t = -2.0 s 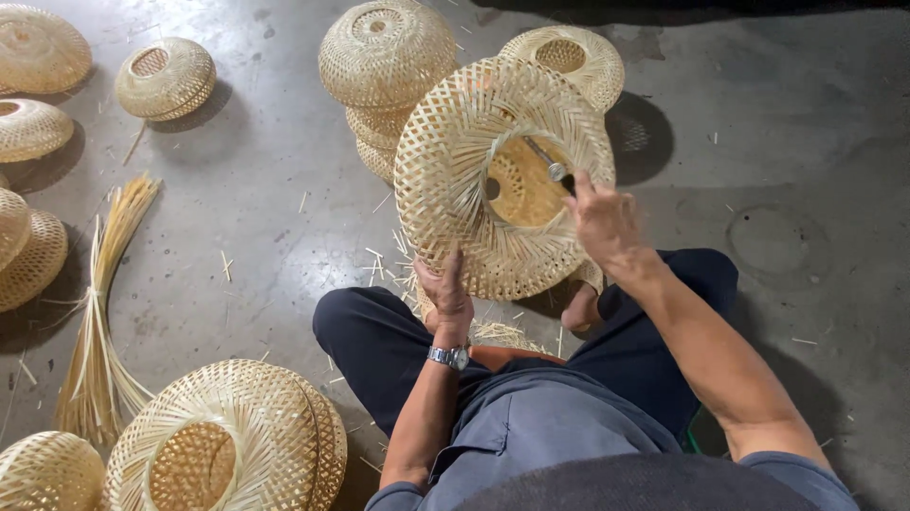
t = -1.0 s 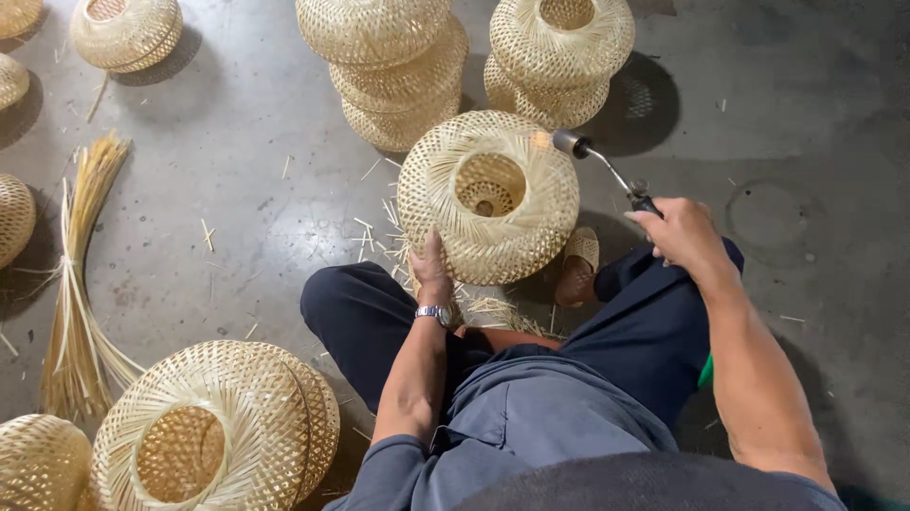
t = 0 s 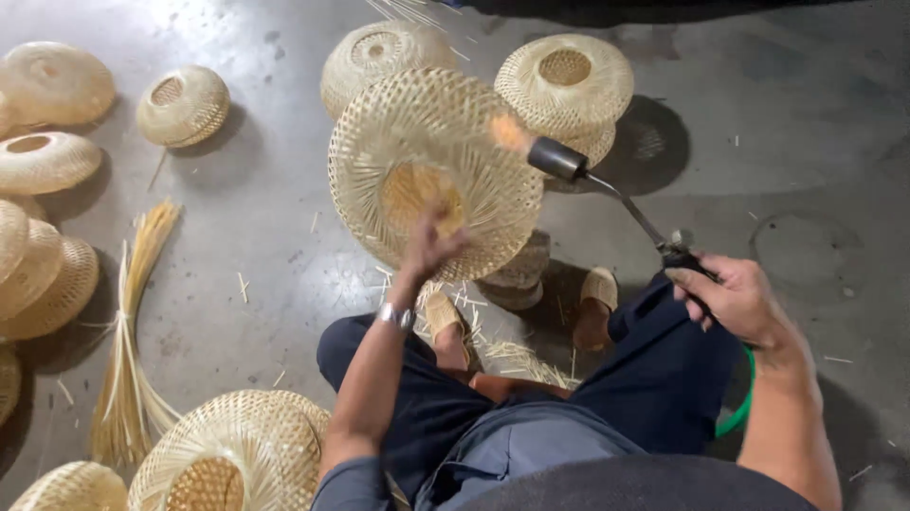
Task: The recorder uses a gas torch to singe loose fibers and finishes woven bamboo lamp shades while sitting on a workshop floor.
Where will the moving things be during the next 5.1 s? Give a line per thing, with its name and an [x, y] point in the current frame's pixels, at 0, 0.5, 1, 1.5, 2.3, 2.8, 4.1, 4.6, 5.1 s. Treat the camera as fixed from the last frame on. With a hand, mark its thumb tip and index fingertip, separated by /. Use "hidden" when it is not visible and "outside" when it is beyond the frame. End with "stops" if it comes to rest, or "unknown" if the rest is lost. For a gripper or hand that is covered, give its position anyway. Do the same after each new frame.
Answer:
gas torch with green hose: [636, 216] [572, 194] [556, 205] [549, 200] [537, 183] [556, 133] [556, 175] [552, 189] [567, 198]
woven bamboo lamp shade: [435, 173] [398, 145] [394, 165] [373, 136] [390, 150] [376, 139] [384, 139] [392, 147] [387, 153]
left hand: [448, 221]/[443, 198] [361, 160]/[366, 154] [357, 161]/[332, 154] [324, 161]/[347, 148] [322, 168]/[370, 146] [318, 156]/[344, 140] [320, 162]/[363, 138] [324, 165]/[370, 150] [320, 171]/[362, 144]
right hand: [670, 266]/[667, 276] [612, 246]/[610, 223] [594, 256]/[604, 227] [588, 258]/[596, 229] [576, 249]/[585, 217] [600, 191]/[595, 173] [617, 220]/[615, 200] [617, 228]/[614, 213] [633, 234]/[624, 222]

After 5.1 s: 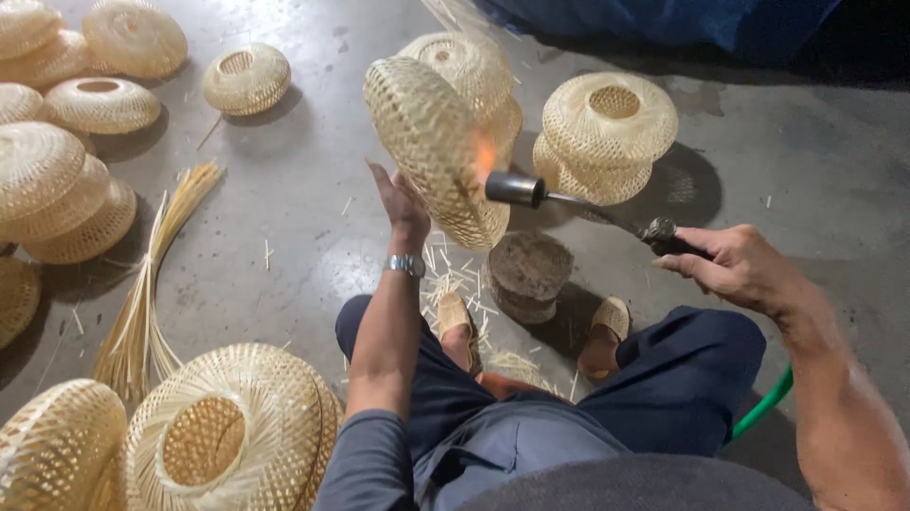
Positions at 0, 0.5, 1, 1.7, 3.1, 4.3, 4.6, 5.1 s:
gas torch with green hose: [607, 216] [611, 220] [611, 199] [604, 218] [613, 214] [670, 127] [705, 92] [687, 93]
woven bamboo lamp shade: [435, 153] [421, 134] [435, 157] [439, 146] [444, 140] [467, 199] [468, 211] [457, 214]
left hand: [371, 162]/[412, 143] [354, 158]/[399, 135] [369, 158]/[418, 151] [376, 152]/[416, 140] [375, 149]/[420, 150] [406, 193]/[428, 186] [394, 210]/[426, 195] [396, 221]/[427, 207]
right hand: [669, 258]/[661, 245] [659, 274]/[656, 260] [665, 258]/[665, 241] [670, 257]/[663, 247] [683, 253]/[679, 252] [744, 168]/[740, 159] [776, 128]/[786, 127] [769, 117]/[784, 125]

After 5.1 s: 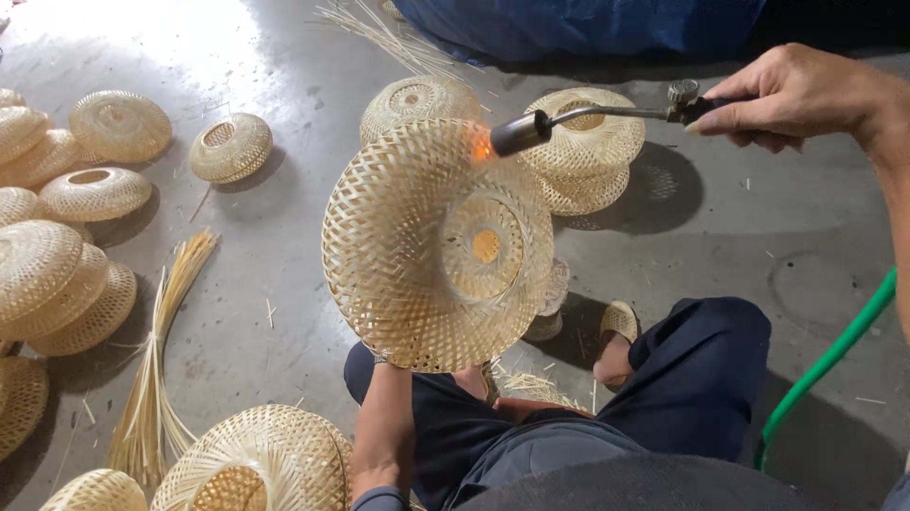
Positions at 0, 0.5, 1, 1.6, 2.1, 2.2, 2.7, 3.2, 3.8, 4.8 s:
gas torch with green hose: [628, 112] [598, 143] [608, 129] [615, 159] [614, 181] [608, 201] [570, 175] [546, 168] [571, 156] [558, 116]
woven bamboo lamp shade: [438, 244] [452, 244] [428, 240] [413, 232] [398, 210] [400, 212] [401, 213] [403, 214] [399, 221] [418, 229]
left hand: [380, 259]/[408, 241] [374, 291]/[402, 275] [367, 312]/[396, 294] [361, 316]/[393, 300] [358, 323]/[390, 307] [357, 324]/[389, 309] [350, 321]/[382, 305] [343, 314]/[375, 298] [342, 301]/[375, 285] [377, 263]/[406, 250]
right hand: [702, 126]/[718, 131] [684, 143]/[683, 136] [674, 154]/[697, 141] [681, 176]/[690, 165] [685, 205]/[688, 193] [679, 206]/[683, 191] [646, 177]/[644, 158] [636, 177]/[631, 158] [640, 170]/[641, 150] [624, 140]/[628, 129]

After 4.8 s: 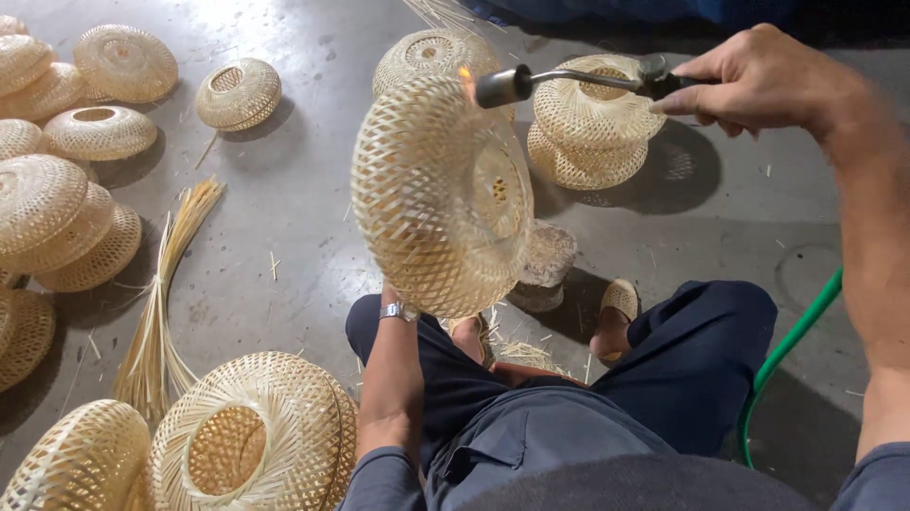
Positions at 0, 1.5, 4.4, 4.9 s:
gas torch with green hose: [604, 81] [654, 175] hidden hidden
woven bamboo lamp shade: [442, 196] [417, 179] outside outside
left hand: [398, 227]/[429, 217] [370, 223]/[397, 191] outside [134, 496]/outside
right hand: [674, 111]/[678, 100] [718, 199]/[722, 204] unknown

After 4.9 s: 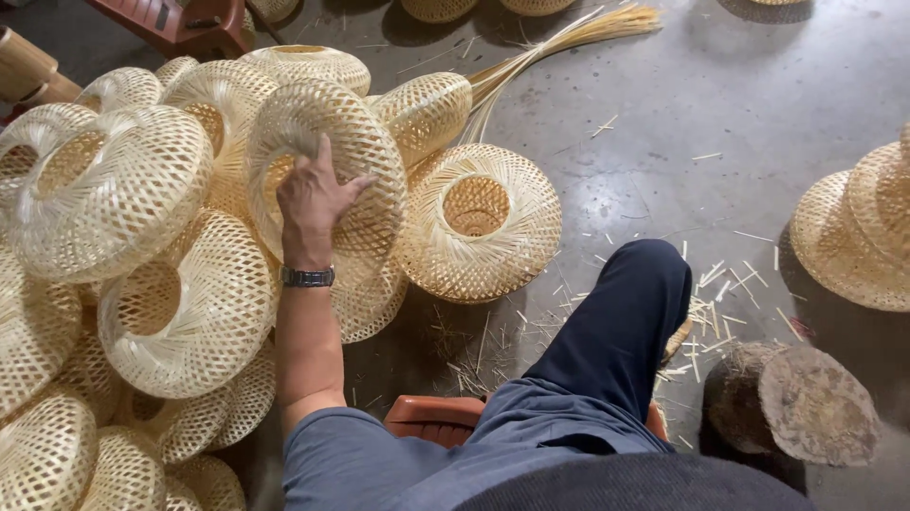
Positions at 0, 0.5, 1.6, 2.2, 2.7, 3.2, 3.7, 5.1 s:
gas torch with green hose: hidden outside outside outside outside outside [894, 371] [841, 329]
woven bamboo lamp shade: outside outside [882, 100] [909, 108] outside [749, 316] [762, 300] [743, 306]
left hand: [375, 181]/[318, 129] [536, 221]/[547, 172] [879, 154]/[896, 90] [860, 180]/outside [794, 219]/[817, 246] [663, 249]/[683, 264] [661, 278]/[660, 260] [693, 340]/[710, 329]

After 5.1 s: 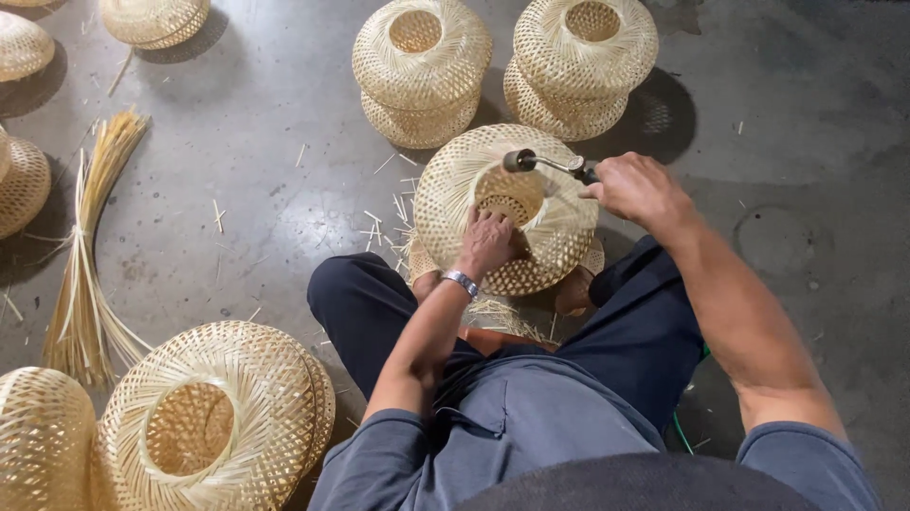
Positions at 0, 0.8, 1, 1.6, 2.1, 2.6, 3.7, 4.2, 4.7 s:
gas torch with green hose: [560, 168] [585, 148] [560, 165] [587, 151] [603, 152] [603, 161] [606, 169] [621, 160] [568, 137]
left hand: [509, 245]/[508, 227] [514, 248]/[519, 206] [508, 244]/[512, 218] [505, 248]/[508, 217] [513, 247]/[514, 206] [523, 240]/[517, 208] [523, 242]/[522, 203] [519, 247]/[510, 202] [503, 255]/[505, 216]
right hand: [583, 191]/[615, 191] [602, 184]/[626, 188] [584, 191]/[616, 190] [610, 186]/[638, 189] [623, 182]/[651, 180] [625, 191]/[658, 191] [633, 200]/[660, 197] [634, 196]/[664, 198] [588, 165]/[615, 176]

